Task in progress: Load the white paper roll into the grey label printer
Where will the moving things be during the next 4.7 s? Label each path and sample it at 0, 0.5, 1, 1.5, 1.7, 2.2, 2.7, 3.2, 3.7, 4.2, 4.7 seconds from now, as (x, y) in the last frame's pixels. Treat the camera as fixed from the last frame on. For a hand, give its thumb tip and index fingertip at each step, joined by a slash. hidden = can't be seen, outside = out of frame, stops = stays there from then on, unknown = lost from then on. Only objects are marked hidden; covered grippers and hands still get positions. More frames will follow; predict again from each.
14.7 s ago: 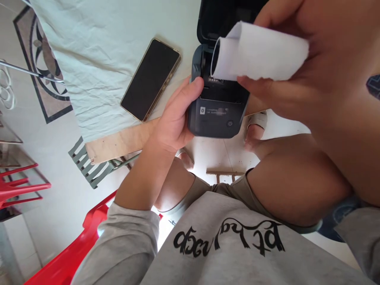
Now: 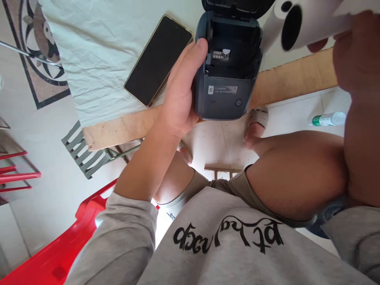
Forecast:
grey label printer: (227, 70) (226, 73) (225, 76) (224, 80) (223, 79) stops
white paper roll with wide core: hidden hidden (243, 53) (244, 57) (239, 52) (243, 56) (242, 58) (243, 62) (242, 63) (239, 68) (240, 67)

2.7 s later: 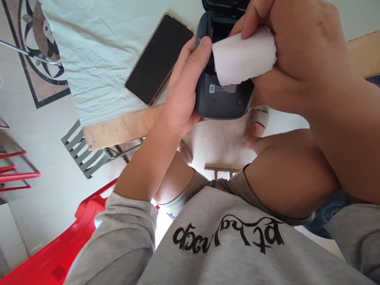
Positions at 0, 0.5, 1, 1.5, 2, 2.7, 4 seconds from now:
white paper roll with wide core: (243, 57) (245, 60) (244, 62) (241, 67) (242, 66) (247, 59) (259, 41)
left hand: (207, 35)/(221, 33) (210, 37)/(225, 37) (209, 35)/(225, 31) (210, 38)/(229, 29) (210, 38)/(224, 33) (209, 38)/(218, 44) (210, 39)/(224, 45)
right hand: (269, 63)/(245, 32) (261, 63)/(246, 36) (281, 43)/(251, 50) (268, 62)/(245, 51) (262, 64)/(245, 50) (261, 57)/(247, 44) (278, 32)/(252, 16)

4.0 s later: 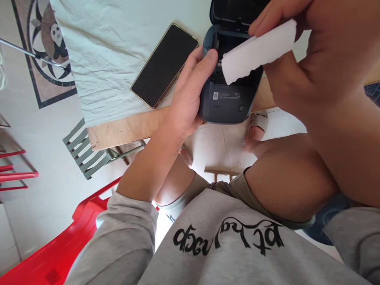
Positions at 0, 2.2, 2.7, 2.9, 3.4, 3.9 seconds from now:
white paper roll with narrow core: hidden (284, 30) (275, 39) (271, 43) hidden (235, 73)
white paper roll with wide core: (259, 52) (325, 30) hidden hidden hidden hidden
left hand: (215, 50)/(227, 55) (217, 49)/(238, 53) (216, 51)/(232, 54) (215, 51)/(232, 54) (213, 52)/(226, 48) (216, 51)/(225, 57)

